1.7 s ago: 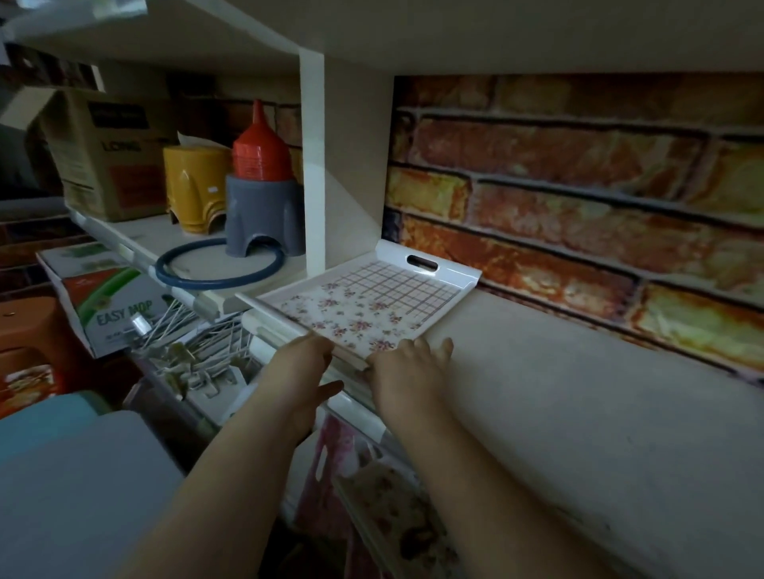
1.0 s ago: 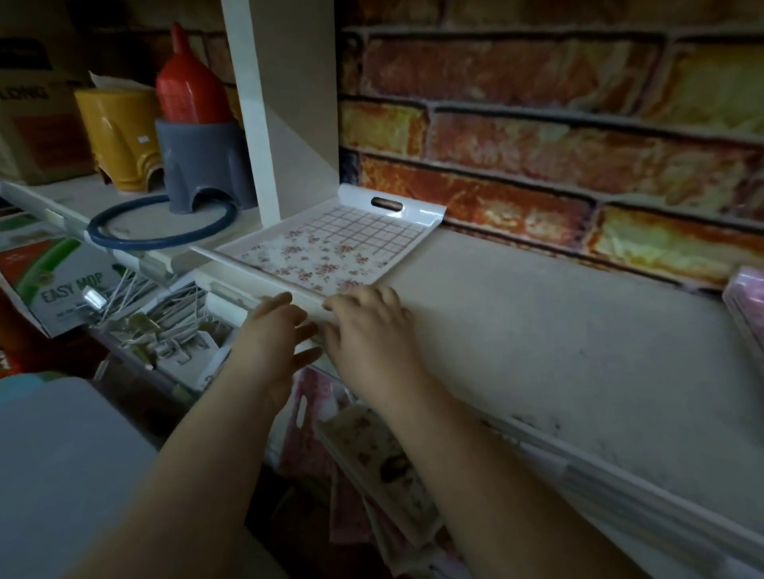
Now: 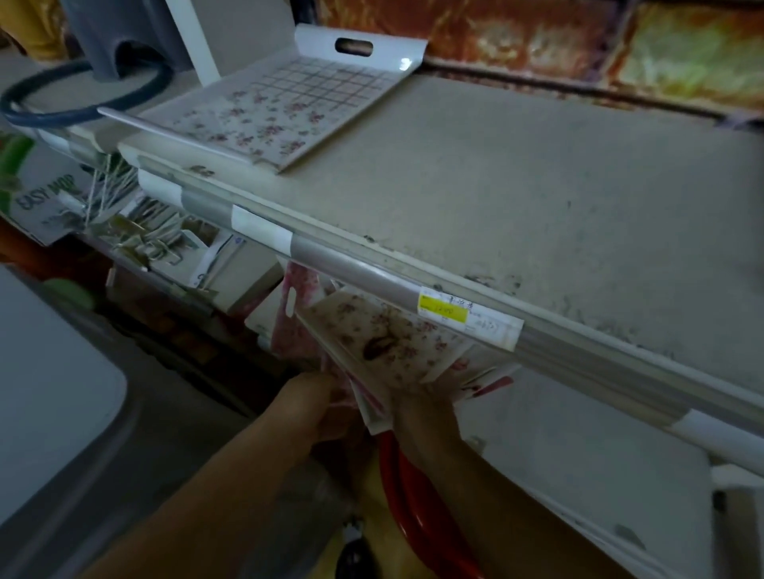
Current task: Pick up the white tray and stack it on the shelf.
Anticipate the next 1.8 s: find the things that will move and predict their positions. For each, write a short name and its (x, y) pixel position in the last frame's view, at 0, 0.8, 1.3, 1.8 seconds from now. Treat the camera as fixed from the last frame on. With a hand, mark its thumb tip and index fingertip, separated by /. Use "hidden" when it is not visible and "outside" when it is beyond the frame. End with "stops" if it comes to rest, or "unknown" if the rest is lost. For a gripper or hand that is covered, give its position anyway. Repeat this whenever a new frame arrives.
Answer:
white floral grid tray with brown stain: (388, 334) (381, 330) (380, 327) (398, 355)
left hand: (342, 384)/(351, 379) (339, 369)/(349, 363) (349, 376)/(361, 373) (368, 353)/(397, 363)
right hand: (394, 404)/(396, 399) (387, 398)/(392, 380) (401, 387)/(403, 377) (433, 393)/(433, 405)

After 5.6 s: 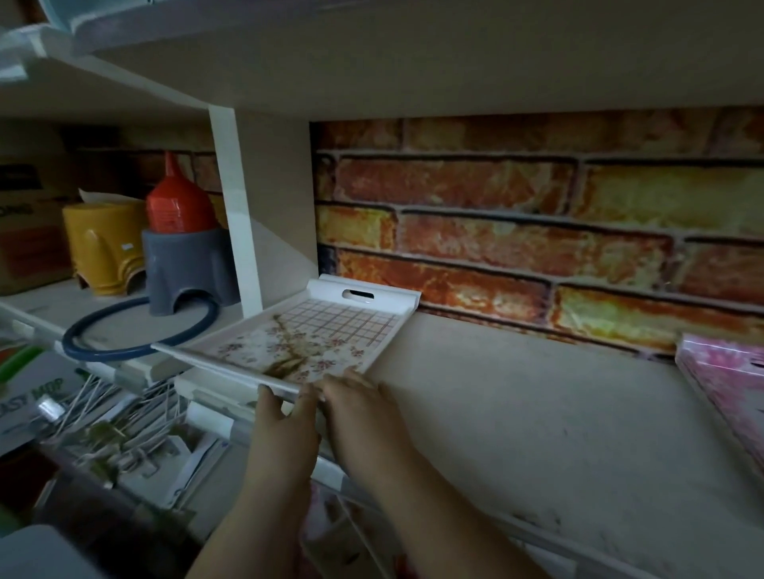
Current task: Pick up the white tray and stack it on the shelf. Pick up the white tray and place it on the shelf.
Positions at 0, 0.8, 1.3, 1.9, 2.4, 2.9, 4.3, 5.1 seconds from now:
white floral grid tray with brown stain: (304, 338) (323, 344) stops
white tray with red blossom branches: hidden outside outside outside (424, 568) (429, 577) outside outside

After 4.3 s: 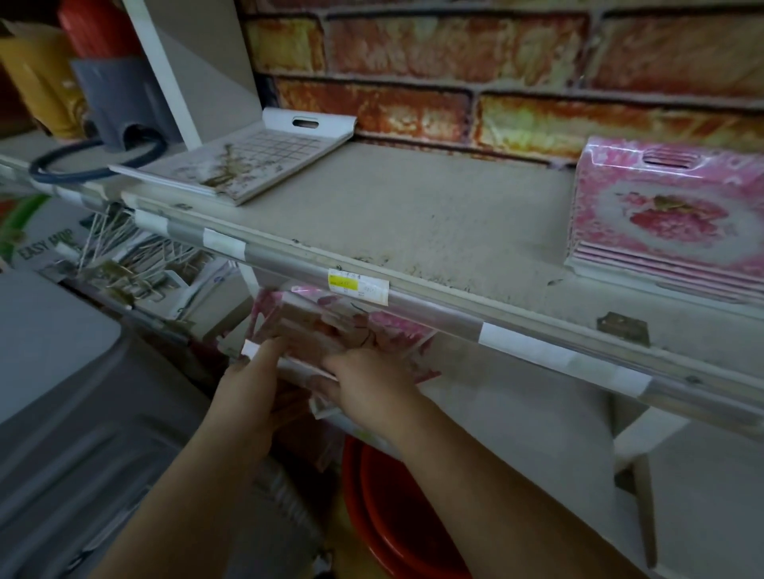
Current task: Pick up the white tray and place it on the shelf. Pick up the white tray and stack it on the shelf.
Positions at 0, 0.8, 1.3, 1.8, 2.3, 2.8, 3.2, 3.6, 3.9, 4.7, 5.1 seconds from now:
white tray with red blossom branches: (340, 346) (225, 305) (7, 186) (66, 197) (196, 169) (376, 197) (431, 191) (400, 200) stops
white tray with pink flowers and butterfly: hidden hidden (347, 362) (347, 362) (347, 362) (347, 362) (347, 362) (347, 362) (347, 362) (345, 336) (349, 339)
left hand: (291, 339)/(302, 359) (0, 343)/(13, 299) unknown
right hand: (308, 373)/(323, 376) (74, 280)/(141, 318) unknown

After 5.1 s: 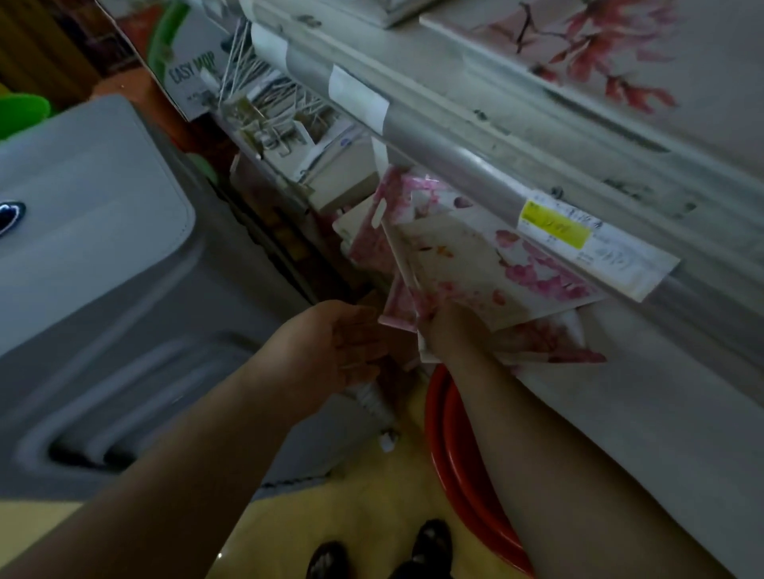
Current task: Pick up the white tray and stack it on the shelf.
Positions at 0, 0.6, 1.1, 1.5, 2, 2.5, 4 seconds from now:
white tray with pink flowers and butterfly: (489, 272) (491, 260) (411, 272) (381, 255) (91, 12) outside outside
left hand: (354, 316)/(373, 319) (338, 334)/(360, 340) (297, 320)/(310, 296) (210, 370)/(136, 138) unknown
right hand: (419, 306)/(435, 315) (412, 308)/(421, 300) (458, 291)/(455, 314) (374, 389)/(440, 287) unknown

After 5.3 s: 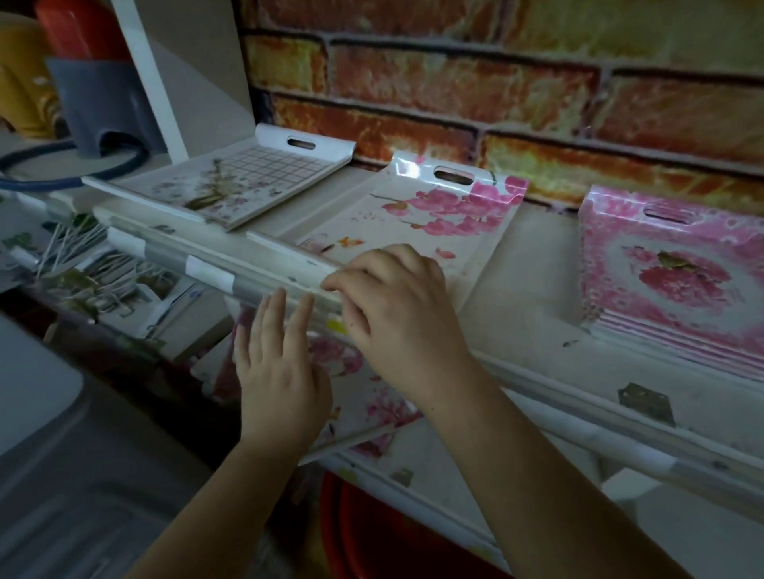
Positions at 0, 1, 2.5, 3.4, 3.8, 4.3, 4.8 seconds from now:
white tray with pink flowers and butterfly: (406, 233) (427, 234) (427, 234) (427, 234) (427, 234) (427, 234) hidden
white tray with pink flowers and butterfly: (352, 400) (332, 389) (29, 226) (122, 63) (323, 159) (377, 209) (374, 213)
left hand: (308, 365)/(300, 299) (271, 444)/(288, 407) (155, 203)/(147, 145) (119, 72)/(101, 43) (214, 174)/(198, 162) (246, 231)/(241, 229) (273, 266)/(275, 195)
right hand: (347, 300)/(331, 283) (331, 450)/(335, 427) (148, 279)/(170, 257) (265, 248)/(279, 236) (397, 269)/(401, 250) (418, 279)/(403, 264) (320, 256)/(356, 255)

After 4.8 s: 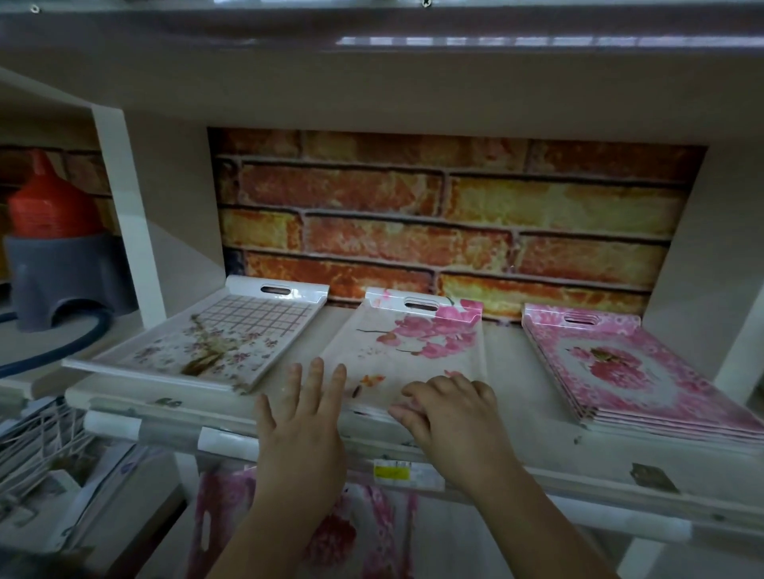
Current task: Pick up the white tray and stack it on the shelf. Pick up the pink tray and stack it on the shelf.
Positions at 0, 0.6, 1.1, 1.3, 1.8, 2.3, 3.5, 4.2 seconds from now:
white tray with pink flowers and butterfly: (406, 356) (409, 352) (406, 358) (404, 359) (413, 378) stops
pink rose tray: (332, 535) (332, 535) (332, 535) (332, 535) (332, 535) (328, 521) (245, 536) (123, 364)
left hand: (330, 421)/(333, 356) (348, 459)/(358, 393) (351, 450)/(353, 380) (334, 485)/(335, 407) outside/(304, 532) outside (275, 563)/(291, 495) (242, 553)/(275, 404)
right hand: (393, 407)/(402, 396) (433, 388)/(443, 414) (436, 391)/(442, 411) (420, 395)/(416, 402) outside outside (282, 531)/(286, 496) (289, 377)/(278, 371)

